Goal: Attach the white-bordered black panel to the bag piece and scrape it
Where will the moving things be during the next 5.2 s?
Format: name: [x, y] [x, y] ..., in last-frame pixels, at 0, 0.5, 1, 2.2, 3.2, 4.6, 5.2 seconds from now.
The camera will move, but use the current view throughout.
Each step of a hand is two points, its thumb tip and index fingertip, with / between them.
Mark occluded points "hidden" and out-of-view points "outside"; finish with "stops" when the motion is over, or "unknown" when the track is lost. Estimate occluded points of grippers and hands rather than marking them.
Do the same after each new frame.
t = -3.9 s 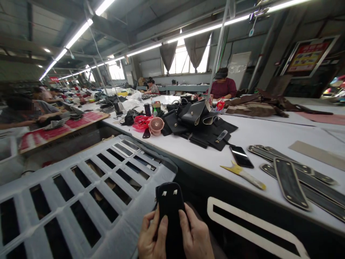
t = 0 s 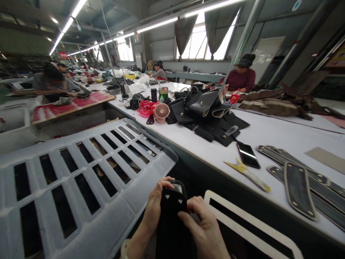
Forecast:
white-bordered black panel with studs: [171, 224] [171, 226] [171, 228] [172, 215] [173, 212] [178, 212] [177, 214]
black leather bag piece: [182, 190] [177, 219] [187, 201] [185, 206] hidden [164, 191] [170, 200]
left hand: [158, 182]/[172, 189] [172, 190]/[171, 191] [159, 183]/[170, 188] [160, 195]/[162, 183] [167, 204]/[163, 187] [168, 202]/[170, 191] [168, 203]/[167, 195]

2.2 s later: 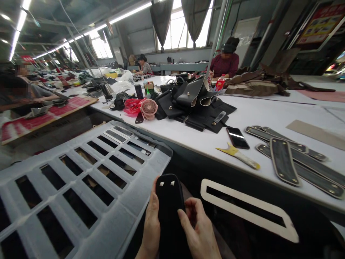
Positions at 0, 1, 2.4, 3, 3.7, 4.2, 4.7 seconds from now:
white-bordered black panel with studs: [170, 214] [170, 211] [175, 210] [175, 212] [159, 205] [157, 208] [159, 215]
black leather bag piece: [182, 201] hidden [159, 192] [167, 199] [174, 206] [159, 188] [144, 202]
left hand: [155, 196]/[157, 183] [162, 205]/[158, 187] [163, 202]/[165, 190] [165, 203]/[164, 193] [155, 181]/[152, 182] [116, 198]/[120, 186] unknown
right hand: [182, 209]/[184, 207] [177, 192]/[182, 199] [182, 179]/[178, 175] [188, 199]/[183, 184] [174, 213]/[176, 194] unknown

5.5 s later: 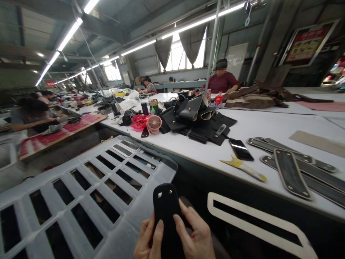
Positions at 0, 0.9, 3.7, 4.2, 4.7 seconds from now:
white-bordered black panel with studs: [168, 220] [170, 226] [191, 231] [196, 231] [195, 226]
left hand: [161, 223]/[159, 215] [151, 207]/[160, 192] [188, 210]/[181, 192] [188, 207]/[185, 191] unknown
right hand: [177, 216]/[176, 198] [179, 218]/[184, 193] [192, 200]/[192, 197] [194, 198]/[196, 196] [208, 206]/[205, 208]

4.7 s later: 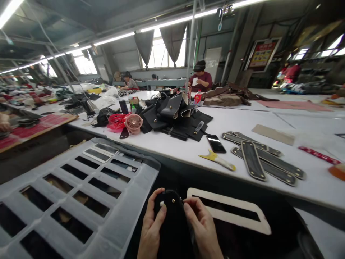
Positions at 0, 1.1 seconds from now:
white-bordered black panel with studs: [172, 227] [170, 234]
right hand: [185, 205]/[183, 206] [173, 196]/[172, 202]

